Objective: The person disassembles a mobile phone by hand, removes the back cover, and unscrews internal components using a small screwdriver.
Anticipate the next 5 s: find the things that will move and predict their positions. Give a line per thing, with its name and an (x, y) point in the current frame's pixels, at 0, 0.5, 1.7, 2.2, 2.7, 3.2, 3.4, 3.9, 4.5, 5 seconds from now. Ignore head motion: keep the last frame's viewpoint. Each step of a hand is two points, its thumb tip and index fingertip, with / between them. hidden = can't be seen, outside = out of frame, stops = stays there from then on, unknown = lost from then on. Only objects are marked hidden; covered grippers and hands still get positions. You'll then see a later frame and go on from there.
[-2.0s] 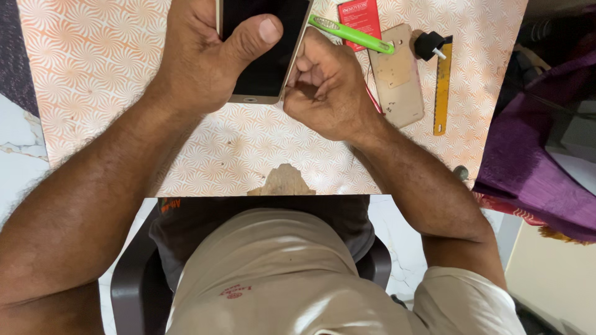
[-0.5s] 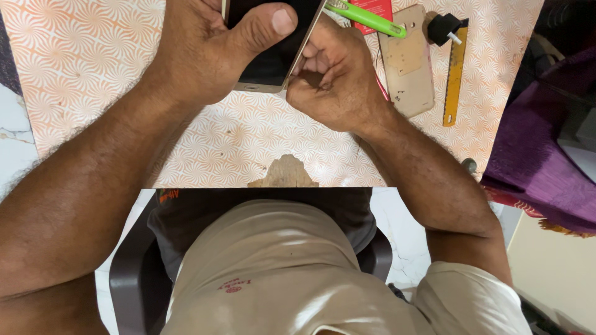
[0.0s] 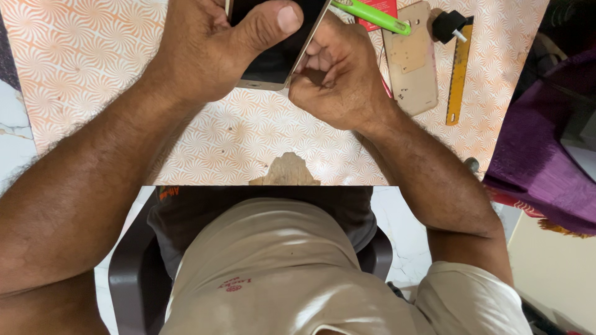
gold Samsung smartphone: (277, 31) (275, 34) (277, 39) (274, 16) (273, 20) (276, 26) (283, 27) (283, 27) (300, 1) outside
left hand: (284, 20)/(278, 34) (283, 28)/(278, 38) (276, 18)/(270, 42) outside/(261, 36) outside/(245, 43) outside/(288, 31) outside/(276, 45) outside/(264, 55) outside/(300, 20) (257, 55)/(300, 13)
right hand: (299, 75)/(280, 43) (298, 79)/(280, 49) (299, 76)/(287, 52) (303, 82)/(294, 67) (298, 88)/(289, 64) (309, 90)/(298, 80) (312, 85)/(301, 77) (306, 79)/(280, 35) (309, 56)/(307, 14) (328, 38)/(324, 1)

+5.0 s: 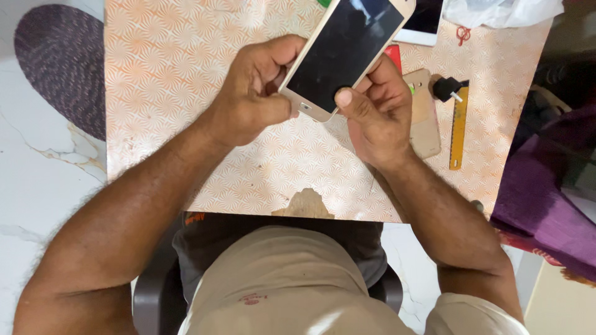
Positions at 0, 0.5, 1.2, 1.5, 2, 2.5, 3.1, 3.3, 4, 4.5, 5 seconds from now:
gold Samsung smartphone: (348, 48) (355, 44) (366, 37) (362, 36) (349, 39) (340, 46) (345, 43) (351, 42) (351, 35) (345, 40) (340, 43)
left hand: (287, 106)/(322, 75) (287, 103)/(331, 55) (292, 92)/(329, 49) (295, 95)/(329, 52) (280, 102)/(311, 89) (311, 89)/(318, 25) (359, 165)/(367, 118) (343, 72)/(337, 11) (294, 64)/(326, 34) (295, 68)/(321, 54) (293, 62)/(316, 53)
right hand: (345, 94)/(341, 67) (346, 93)/(349, 62) (361, 79)/(355, 63) (361, 74)/(353, 62) (355, 75)/(354, 65) (356, 81)/(353, 67) (360, 72)/(358, 67) (366, 68)/(363, 53) (364, 71)/(356, 54) (358, 73)/(354, 50) (353, 76)/(346, 55)

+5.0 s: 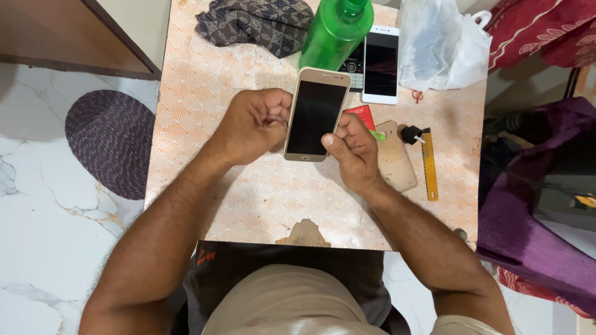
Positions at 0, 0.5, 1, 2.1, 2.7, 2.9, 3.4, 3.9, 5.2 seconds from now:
gold Samsung smartphone: (317, 115) (317, 116) (317, 115) (319, 111) (291, 160) (294, 156) (285, 130) (281, 127) (296, 145)
left hand: (283, 129)/(299, 122) (283, 126)/(298, 122) (284, 127)/(301, 119) (288, 126)/(299, 108) (289, 120)/(329, 107) (290, 113)/(327, 101) (247, 84)/(293, 75) (239, 83)/(299, 91) (301, 157)/(310, 95)
right hand: (328, 136)/(322, 123) (327, 138)/(323, 125) (327, 138)/(324, 123) (326, 138)/(325, 119) (293, 168)/(293, 138) (296, 155)/(318, 111) (307, 159)/(298, 150) (299, 169)/(288, 142) (295, 194)/(304, 143)

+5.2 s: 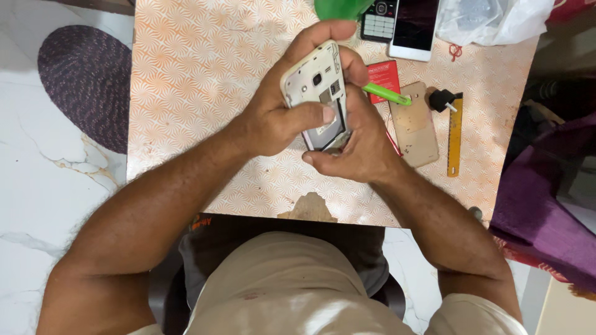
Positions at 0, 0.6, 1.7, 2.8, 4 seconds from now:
gold Samsung smartphone: (316, 98) (325, 107) (332, 105) (311, 92) (310, 104)
left hand: (324, 114)/(343, 30) (324, 124)/(345, 53) (339, 127)/(344, 56) (347, 92)/(308, 64) (349, 99)/(313, 66)
right hand: (308, 155)/(323, 95) (310, 155)/(320, 97) (331, 172)/(316, 131) (336, 119)/(334, 109) (336, 123)/(335, 121)

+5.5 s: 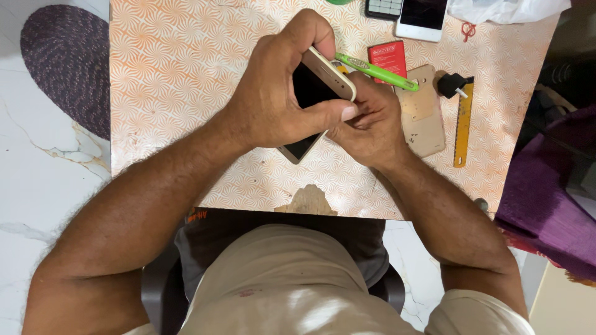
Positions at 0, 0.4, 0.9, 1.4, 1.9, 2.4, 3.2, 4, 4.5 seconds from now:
left hand: (347, 112)/(318, 66) (353, 122)/(323, 78) (351, 119)/(325, 79) (355, 116)/(332, 76) (353, 124)/(329, 78) (352, 123)/(328, 80) (354, 127)/(331, 82) (351, 129)/(329, 84) (351, 130)/(328, 87)
right hand: (321, 125)/(325, 97) (344, 114)/(346, 106) (350, 115)/(341, 108) (345, 109)/(334, 105) (345, 121)/(320, 86) (340, 116)/(325, 97) (345, 122)/(317, 84) (339, 120)/(316, 86) (342, 126)/(317, 91)

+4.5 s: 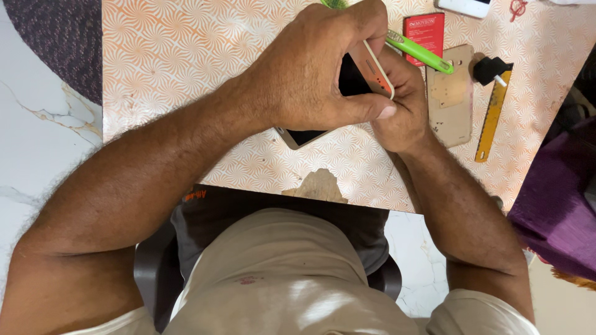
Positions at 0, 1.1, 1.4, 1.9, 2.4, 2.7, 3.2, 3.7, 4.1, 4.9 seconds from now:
left hand: (381, 112)/(364, 60) (385, 113)/(364, 60) (384, 113)/(365, 57) (386, 113)/(373, 78) (389, 112)/(378, 84) (391, 112)/(380, 86) (387, 111)/(371, 70) unknown
right hand: (375, 107)/(346, 64) (380, 105)/(349, 53) (378, 102)/(351, 52) (385, 106)/(347, 49) (380, 105)/(344, 65) (381, 99)/(350, 60) (388, 104)/(357, 78) (375, 93)/(370, 79) (374, 97)/(367, 80) (381, 102)/(365, 80)

